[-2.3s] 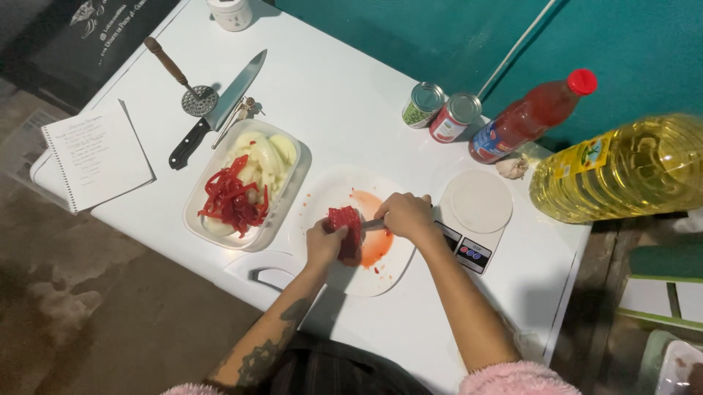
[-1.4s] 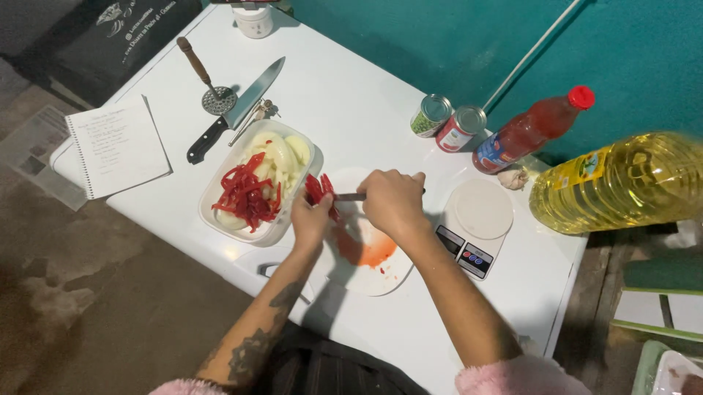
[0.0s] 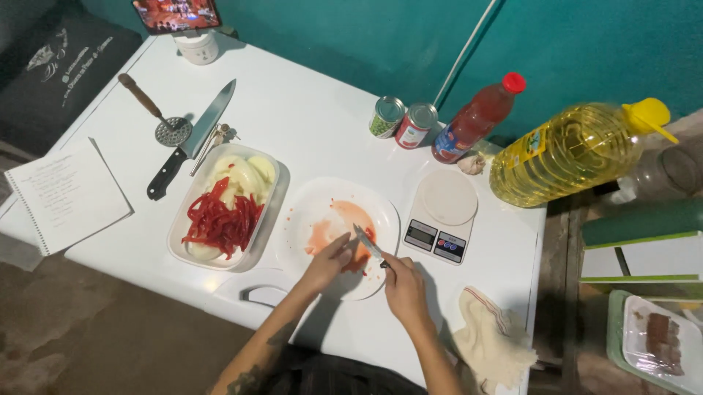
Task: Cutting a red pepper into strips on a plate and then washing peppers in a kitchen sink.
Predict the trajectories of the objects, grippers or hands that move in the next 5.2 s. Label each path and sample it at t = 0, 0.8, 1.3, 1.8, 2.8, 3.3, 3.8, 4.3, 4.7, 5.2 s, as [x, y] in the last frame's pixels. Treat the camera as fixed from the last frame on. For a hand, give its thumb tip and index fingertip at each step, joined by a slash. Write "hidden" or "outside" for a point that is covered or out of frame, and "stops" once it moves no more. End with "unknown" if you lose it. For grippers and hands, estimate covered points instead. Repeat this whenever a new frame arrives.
small kitchen knife: [372, 248] [351, 275] [318, 285] [275, 290] outside outside outside hidden hidden hidden
left hand: [349, 252]/[347, 233] [275, 227]/[301, 213] [297, 272]/[302, 244] [266, 310]/[258, 271] outside/[603, 376] outside [696, 324]/[693, 318] outside/[702, 271] outside [680, 300]/[678, 296]
right hand: [389, 268]/[383, 251] [361, 307]/[354, 284] [327, 318]/[331, 296] [288, 324]/[287, 298] outside outside/[698, 382] outside outside outside outside

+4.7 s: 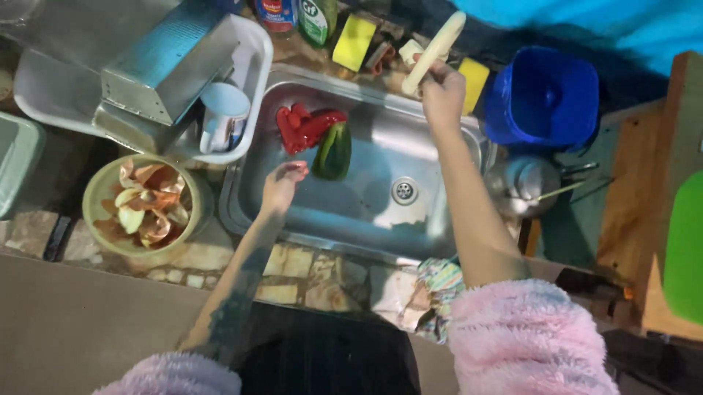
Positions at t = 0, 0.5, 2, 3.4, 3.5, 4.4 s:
green pepper half: [333, 153] [333, 153] [315, 143] [326, 133] [324, 132] [339, 113]
left hand: [298, 170]/[303, 164] [292, 201]/[297, 196] [305, 175]/[301, 173] [322, 146]/[329, 147] [319, 147]/[326, 146] [344, 125]/[342, 124]
right hand: [421, 70]/[415, 61] [393, 78]/[397, 64] [334, 140]/[333, 131] [327, 127]/[330, 127] [326, 127]/[333, 131] [354, 112]/[349, 101]

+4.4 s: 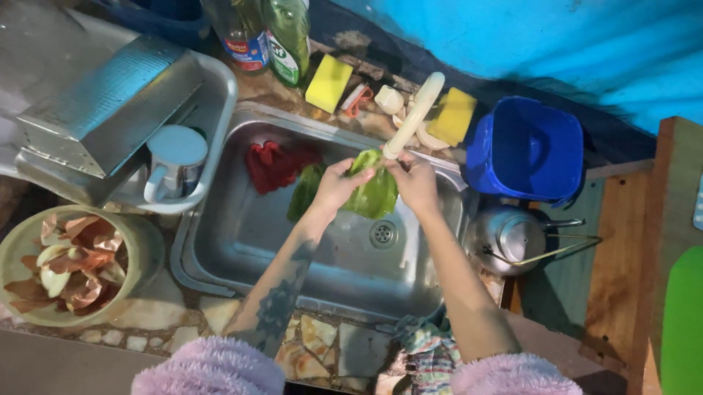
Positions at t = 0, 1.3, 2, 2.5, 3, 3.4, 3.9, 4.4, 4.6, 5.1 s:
green pepper half: [371, 187] [364, 182] [353, 188] [376, 179] [389, 184] [392, 183] [389, 218] [364, 226] [339, 247] [232, 270]
left hand: [372, 173]/[370, 169] [351, 209]/[358, 191] [336, 192]/[332, 186] [319, 190]/[324, 175] [357, 153]/[374, 157] [369, 185]/[360, 185] [311, 231]/[308, 199] [325, 255]/[316, 214] [325, 257]/[323, 227] [223, 287]/[219, 267]
right hand: [388, 162]/[385, 148] [395, 163]/[389, 153] [376, 184]/[376, 172] [385, 175]/[393, 160] [408, 180]/[414, 165] [414, 177]/[419, 162] [405, 220]/[392, 210] [378, 224]/[371, 210] [350, 242]/[337, 228] [323, 202]/[341, 190]

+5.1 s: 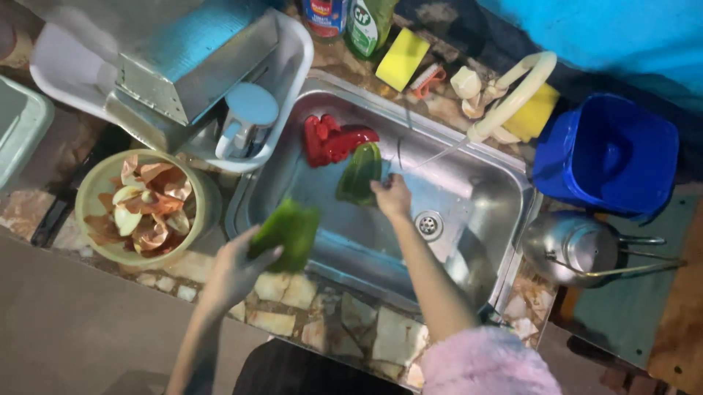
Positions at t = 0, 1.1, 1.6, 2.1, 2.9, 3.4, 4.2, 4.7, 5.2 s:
green pepper half: [287, 235] [245, 270] stops
green pepper half: [359, 173] [435, 167] [409, 159] [412, 166] [448, 161] [406, 169] [428, 162] [391, 205] [230, 278]
left hand: [279, 250]/[276, 231] [413, 153]/[412, 149] [376, 157]/[386, 155] [379, 184]/[382, 165] [414, 172]/[418, 164] [383, 177]/[388, 168] [399, 176]/[399, 166] [367, 209]/[366, 200] [214, 295]/[197, 288]
right hand: [371, 182]/[390, 173] [447, 158]/[450, 148] [443, 144]/[437, 149] [449, 139]/[444, 148] [495, 138]/[480, 147] [442, 141]/[425, 156] [454, 146]/[454, 133] [424, 201]/[432, 194] [370, 180]/[370, 163]

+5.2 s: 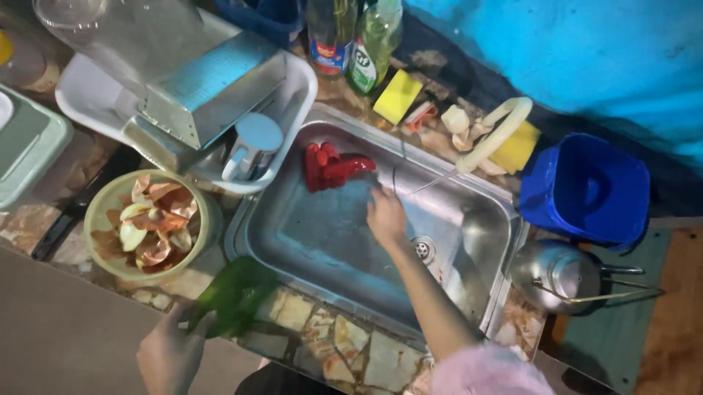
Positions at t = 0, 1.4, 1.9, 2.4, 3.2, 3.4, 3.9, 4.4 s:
green pepper half: [230, 297] [257, 281] stops
narrow red pepper piece: [349, 168] [409, 190] [414, 211] [423, 195] [405, 189] [407, 184] [420, 184] [422, 186]
left hand: [212, 314]/[196, 306] [399, 182]/[405, 187] [434, 187]/[432, 179] [424, 202]/[423, 197] [405, 198]/[410, 189] [405, 196]/[407, 186] [405, 200]/[414, 181] [401, 192]/[398, 178]
right hand: [370, 205]/[371, 190] [436, 167]/[435, 179] [437, 175]/[443, 186] [446, 166]/[453, 170] [431, 171]/[426, 179] [423, 181]/[422, 181] [446, 170]/[428, 183] [452, 167]/[449, 161]

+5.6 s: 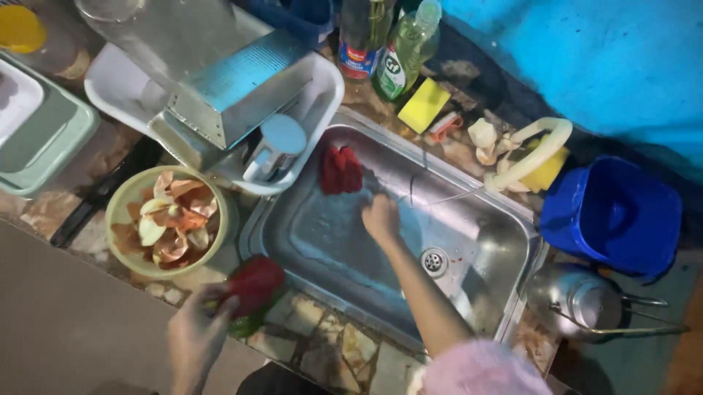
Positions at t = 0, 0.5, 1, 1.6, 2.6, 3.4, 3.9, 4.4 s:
narrow red pepper piece: [254, 285] [217, 298] [260, 289] stops
wide red pepper piece: [341, 170] [361, 183] [449, 221] [469, 207] [453, 199] [448, 187] [449, 221] [467, 211]
left hand: [234, 300]/[222, 289] [282, 266]/[273, 250] [438, 208]/[436, 196] [453, 206]/[453, 198] [439, 195]/[440, 187] [428, 185]/[428, 175] [447, 215]/[446, 205] [441, 198]/[437, 191]
right hand: [368, 203]/[370, 190] [374, 183]/[385, 172] [451, 194]/[455, 196] [490, 181]/[486, 186] [469, 189]/[469, 195] [454, 213]/[454, 197] [460, 205]/[460, 196] [477, 205]/[480, 195]

